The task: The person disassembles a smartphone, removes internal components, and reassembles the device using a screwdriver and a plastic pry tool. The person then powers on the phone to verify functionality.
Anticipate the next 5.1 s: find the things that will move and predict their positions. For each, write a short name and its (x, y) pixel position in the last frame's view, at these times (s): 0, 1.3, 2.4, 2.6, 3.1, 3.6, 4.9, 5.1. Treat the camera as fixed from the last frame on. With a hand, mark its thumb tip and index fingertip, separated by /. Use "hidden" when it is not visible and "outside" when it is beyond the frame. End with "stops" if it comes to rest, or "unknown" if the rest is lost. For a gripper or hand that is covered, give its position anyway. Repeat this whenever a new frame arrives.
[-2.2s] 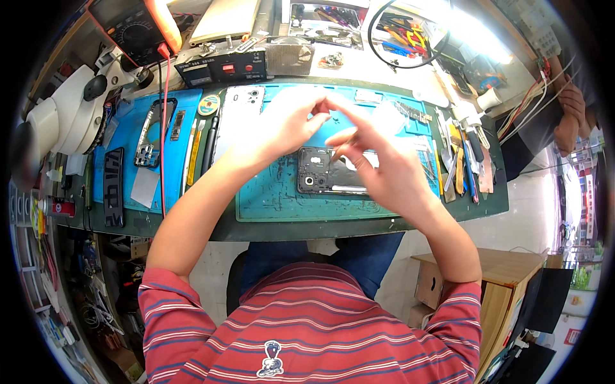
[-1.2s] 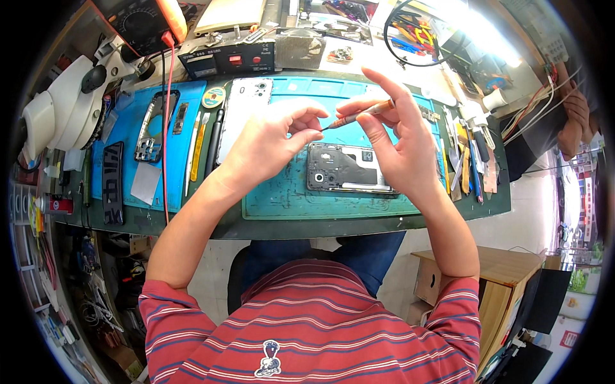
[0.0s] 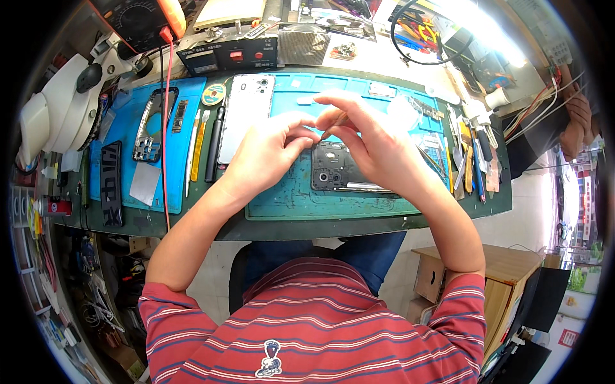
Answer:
black smartphone with open back: (350, 169) (350, 169) (350, 169) (350, 169) (359, 167) (377, 129) (328, 114) (324, 118)
small precision screwdriver: (332, 128) (330, 124) (331, 123) (385, 107) (379, 188) (427, 151) (376, 148) (372, 148)
left hand: (311, 140)/(316, 125) (310, 140)/(316, 125) (311, 145)/(316, 126) (315, 177)/(324, 126) (320, 197)/(334, 122) (344, 125)/(331, 97) (324, 130)/(319, 117) (324, 133)/(320, 122)
right hand: (338, 136)/(321, 94) (331, 127)/(316, 77) (336, 127)/(326, 71) (377, 128)/(374, 92) (373, 199)/(375, 155) (395, 149)/(383, 133) (355, 131)/(353, 102) (353, 132)/(351, 105)

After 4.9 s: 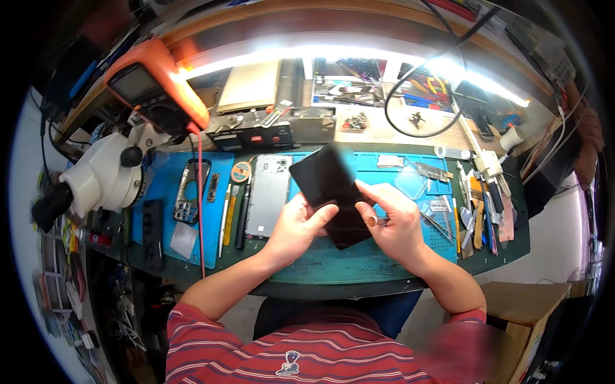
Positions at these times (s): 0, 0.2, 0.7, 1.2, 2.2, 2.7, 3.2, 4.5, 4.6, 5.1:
black smartphone with open back: (333, 195) (331, 198) (327, 198) (326, 197) (325, 198) (324, 198) (324, 198) (332, 203) (332, 200) (371, 187)
small precision screwdriver: (378, 222) (375, 221) (373, 223) (369, 223) (370, 224) (369, 223) (368, 223) (374, 201) (375, 198) (414, 223)
left hand: (333, 206)/(331, 192) (334, 209)/(332, 195) (330, 210)/(330, 197) (326, 210)/(325, 198) (328, 209)/(328, 197) (327, 209)/(326, 196) (325, 209)/(325, 197) (323, 206)/(328, 192) (329, 212)/(329, 193) (282, 168)/(302, 151)
right hand: (360, 206)/(356, 181) (359, 206)/(355, 183) (356, 209)/(352, 185) (354, 208)/(350, 185) (354, 208)/(351, 186) (354, 209)/(351, 186) (354, 208)/(350, 186) (351, 205)/(346, 194) (353, 203)/(347, 190) (396, 214)/(392, 194)

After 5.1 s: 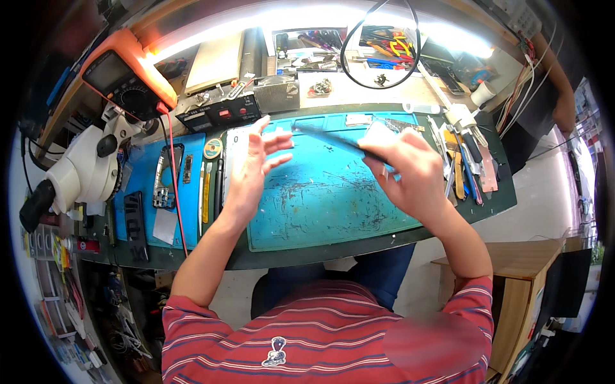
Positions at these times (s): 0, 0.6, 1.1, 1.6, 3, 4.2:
black smartphone with open back: (341, 143) (345, 203) stops
small precision screwdriver: (389, 173) (396, 168) (418, 147) (366, 131) (358, 143) (353, 145)
left hand: (251, 134)/(271, 121) (304, 156)/(304, 147) (322, 144)/(319, 139) (337, 156)/(335, 143) (329, 160)/(328, 150) (332, 158)/(331, 149)
right hand: (370, 166)/(363, 146) (385, 199)/(387, 176) (453, 115)/(407, 119) (360, 137)/(374, 98) (354, 145)/(366, 120) (350, 143)/(360, 122)

